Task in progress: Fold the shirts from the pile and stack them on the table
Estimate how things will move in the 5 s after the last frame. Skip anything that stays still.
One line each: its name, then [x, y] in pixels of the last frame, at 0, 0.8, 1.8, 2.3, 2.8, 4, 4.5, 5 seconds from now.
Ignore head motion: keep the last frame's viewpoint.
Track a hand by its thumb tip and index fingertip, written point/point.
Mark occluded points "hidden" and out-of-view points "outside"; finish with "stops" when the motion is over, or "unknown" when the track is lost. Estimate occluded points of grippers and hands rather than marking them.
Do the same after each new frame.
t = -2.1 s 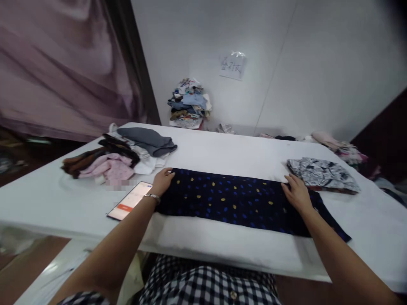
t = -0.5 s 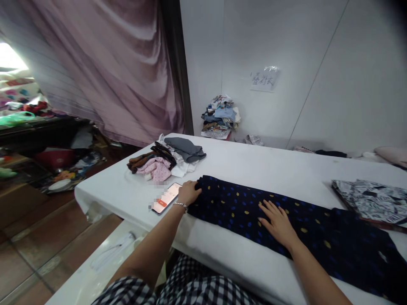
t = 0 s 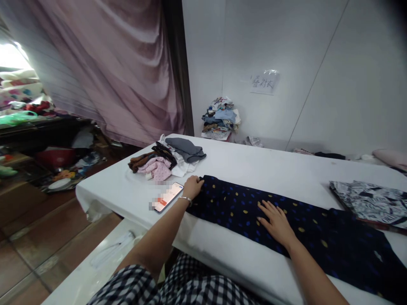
navy shirt with blue and yellow dots: [283, 222] [286, 223] [301, 230] [295, 226] [251, 211] [245, 210] stops
left hand: [202, 181]/[202, 184] [205, 189]/[203, 183] [255, 183]/[251, 176] [242, 195]/[236, 190] [210, 185]/[207, 183] stops
right hand: [259, 217]/[257, 206] [258, 219]/[255, 208] [301, 203]/[295, 198] [254, 220]/[251, 205] [269, 216]/[264, 208] [314, 203]/[312, 197] [305, 203]/[300, 200] [276, 204]/[282, 194]

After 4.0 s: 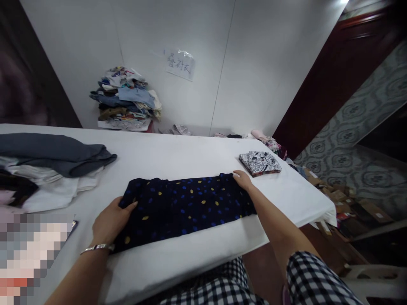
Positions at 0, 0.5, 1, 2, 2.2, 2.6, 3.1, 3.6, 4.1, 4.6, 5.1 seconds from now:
navy shirt with blue and yellow dots: [188, 207] [187, 207] [189, 207] [204, 204] [219, 204] [221, 201] [217, 200] [214, 203] [213, 204] [214, 204] [215, 199]
left hand: [136, 200]/[127, 201] [136, 200]/[128, 201] [136, 199]/[128, 200] [155, 183]/[147, 179] [188, 174]/[181, 167] [191, 200]/[185, 191] [193, 206]/[189, 194] [196, 185]/[193, 176] [211, 182]/[210, 180] [215, 179]/[213, 175] [219, 178]/[215, 177]
right hand: [234, 176]/[232, 171] [229, 177]/[227, 177] [212, 188]/[215, 177] [193, 201]/[189, 190] [204, 191]/[199, 185] [218, 192]/[212, 191] [215, 201]/[217, 187] [239, 223]/[237, 221] [228, 215]/[226, 222] [236, 218]/[231, 224] [226, 204]/[231, 212]

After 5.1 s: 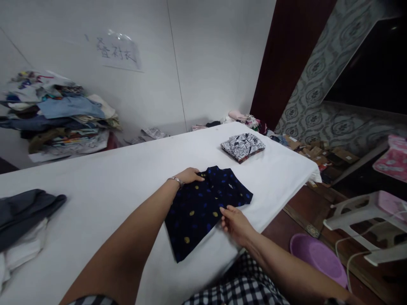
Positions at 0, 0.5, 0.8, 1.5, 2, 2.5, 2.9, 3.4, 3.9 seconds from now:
navy shirt with blue and yellow dots: [205, 206] [180, 170] [183, 221] [185, 220] [187, 219] [185, 218] [184, 221] [185, 217] [182, 222]
left hand: [204, 180]/[200, 180] [152, 193]/[147, 186] [162, 265]/[163, 248] [144, 251]/[149, 239] [159, 226]/[159, 232] [161, 221]/[160, 219] [173, 215]/[166, 200] [182, 217]/[175, 203] [189, 253]/[189, 223]
right hand: [218, 208]/[226, 213] [215, 183]/[213, 179] [221, 227]/[210, 229] [209, 204]/[210, 189] [207, 202]/[206, 186] [203, 200]/[203, 186] [188, 212]/[185, 193] [189, 211]/[184, 200] [212, 240]/[208, 241]

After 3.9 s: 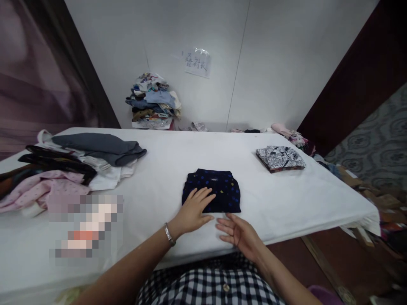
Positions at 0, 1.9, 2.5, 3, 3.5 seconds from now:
navy shirt with blue and yellow dots: [212, 191] [280, 152] [282, 155] stops
right hand: [230, 215]/[226, 216] [288, 155]/[290, 156] [283, 161]/[284, 162] [236, 179]/[235, 178] [193, 203]/[192, 195]

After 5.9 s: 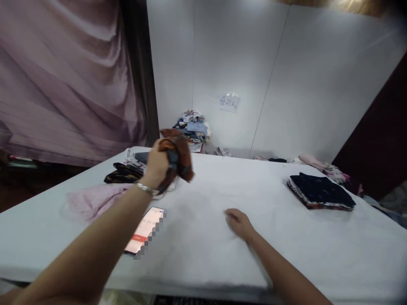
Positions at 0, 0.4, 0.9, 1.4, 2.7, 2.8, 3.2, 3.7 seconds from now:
brown and teal patterned shirt: [175, 157] [245, 203] [241, 202] [248, 221] [252, 207] [251, 215] [253, 213] [249, 213]
left hand: [181, 155]/[185, 145] [245, 231]/[248, 215] [235, 212]/[235, 206] [205, 213]/[206, 200] [212, 218]/[219, 206] [220, 234]/[227, 229] [224, 230]/[231, 229] [210, 220]/[204, 211]
right hand: [229, 217]/[226, 211] [260, 202]/[251, 198] [252, 206]/[249, 206] [271, 204]/[264, 198] [291, 180]/[287, 179] [296, 190]/[291, 189] [247, 231]/[240, 216] [261, 194]/[259, 191]

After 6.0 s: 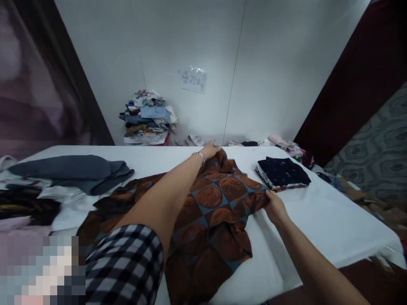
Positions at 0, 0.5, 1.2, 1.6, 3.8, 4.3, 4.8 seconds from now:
brown and teal patterned shirt: [200, 216] [189, 217] [184, 218] [186, 222] [177, 204] [183, 212] [187, 220]
left hand: [222, 147]/[218, 139] [185, 224]/[189, 218] [150, 286]/[149, 261] [147, 289]/[148, 270] [125, 228]/[117, 220] [110, 263]/[114, 248] [100, 273]/[102, 264]
right hand: [264, 189]/[263, 190] [260, 223]/[263, 208] [253, 240]/[246, 234] [233, 272]/[222, 258] [240, 186]/[240, 181] [266, 197]/[270, 200] [275, 213]/[273, 210]

